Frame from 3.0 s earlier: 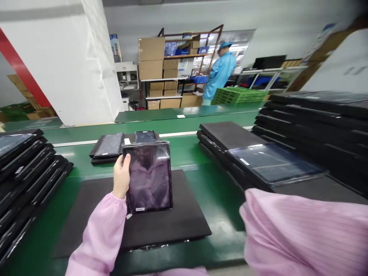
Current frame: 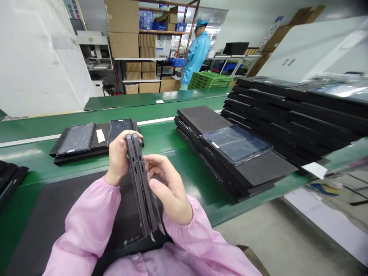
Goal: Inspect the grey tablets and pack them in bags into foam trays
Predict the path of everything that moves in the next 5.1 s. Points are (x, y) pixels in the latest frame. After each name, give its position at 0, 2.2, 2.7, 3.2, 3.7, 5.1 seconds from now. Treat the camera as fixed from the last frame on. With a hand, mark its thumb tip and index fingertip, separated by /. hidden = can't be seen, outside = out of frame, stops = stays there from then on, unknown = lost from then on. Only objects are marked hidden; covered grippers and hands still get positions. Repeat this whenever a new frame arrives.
grey tablet in clear plastic wrap: (138, 186) (109, 173) (109, 171) (105, 169) (113, 177) (120, 161)
grey tablet in clear plastic wrap: (146, 183) (116, 169) (116, 167) (111, 165) (119, 173) (124, 152)
right hand: (147, 180)/(142, 160) (127, 237)/(117, 168) (121, 189)/(113, 170) (121, 186)/(109, 170) (101, 201)/(116, 160) (137, 164)/(125, 160)

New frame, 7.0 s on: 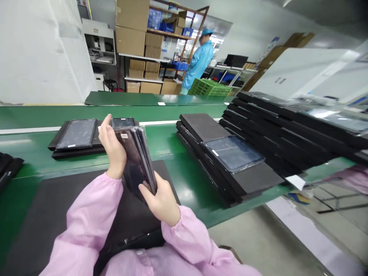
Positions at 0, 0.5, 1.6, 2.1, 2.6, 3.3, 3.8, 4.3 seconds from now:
grey tablet in clear plastic wrap: (135, 165) hidden (126, 184) (121, 203) (121, 177) (125, 176) (126, 182) (135, 199)
grey tablet in clear plastic wrap: (147, 159) hidden (134, 182) (131, 199) (127, 173) (131, 175) (132, 180) (142, 198)

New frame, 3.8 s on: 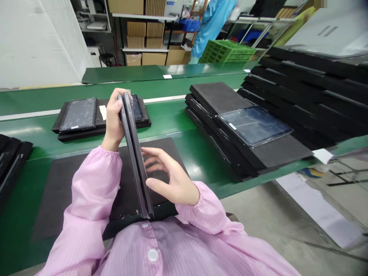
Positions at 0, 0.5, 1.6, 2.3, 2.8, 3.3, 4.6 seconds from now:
grey tablet in clear plastic wrap: (133, 157) (143, 174) (135, 184) (139, 186) (136, 189) stops
grey tablet in clear plastic wrap: (140, 155) (152, 172) (145, 183) (148, 185) (145, 187) stops
left hand: (120, 93)/(128, 104) (138, 135)/(144, 100) (147, 148)/(146, 114) (133, 128)/(149, 118) (137, 132)/(148, 115) (122, 131)/(148, 117) (141, 149)/(146, 114)
right hand: (143, 180)/(139, 151) (144, 153)/(145, 103) (139, 162)/(136, 113) (142, 162)/(139, 119) (143, 167)/(128, 117) (141, 165)/(127, 123) (145, 150)/(135, 124)

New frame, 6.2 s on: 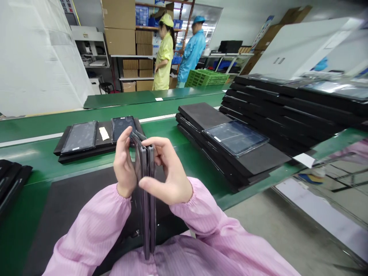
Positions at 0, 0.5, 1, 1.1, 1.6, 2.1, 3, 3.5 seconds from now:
grey tablet in clear plastic wrap: (145, 199) (131, 177) (146, 170) (150, 169) (145, 179) hidden hidden hidden
grey tablet in clear plastic wrap: (152, 199) (140, 173) (157, 165) (160, 164) (154, 173) (116, 199) (122, 181) (119, 177)
right hand: (139, 176)/(143, 145) (140, 224)/(154, 171) (164, 201)/(153, 158) (170, 196)/(157, 159) (178, 175)/(155, 184) (136, 192)/(135, 177) outside (116, 233)/(124, 234)

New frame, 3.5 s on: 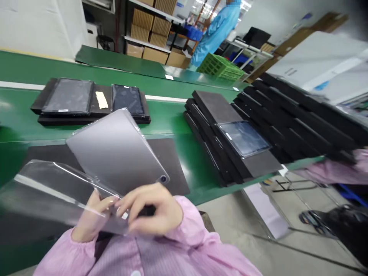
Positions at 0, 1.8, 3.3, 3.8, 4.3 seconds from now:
grey tablet in clear plastic wrap: hidden (42, 172) (84, 163) (81, 162) (82, 166)
grey tablet in clear plastic wrap: (118, 155) (155, 166) stops
left hand: (119, 191)/(115, 180) (37, 200)/(34, 191) (68, 208)/(70, 193) (59, 210)/(47, 204) (60, 207)/(61, 190)
right hand: (124, 233)/(132, 231) (147, 210)/(144, 199) outside outside (132, 174)/(135, 159)

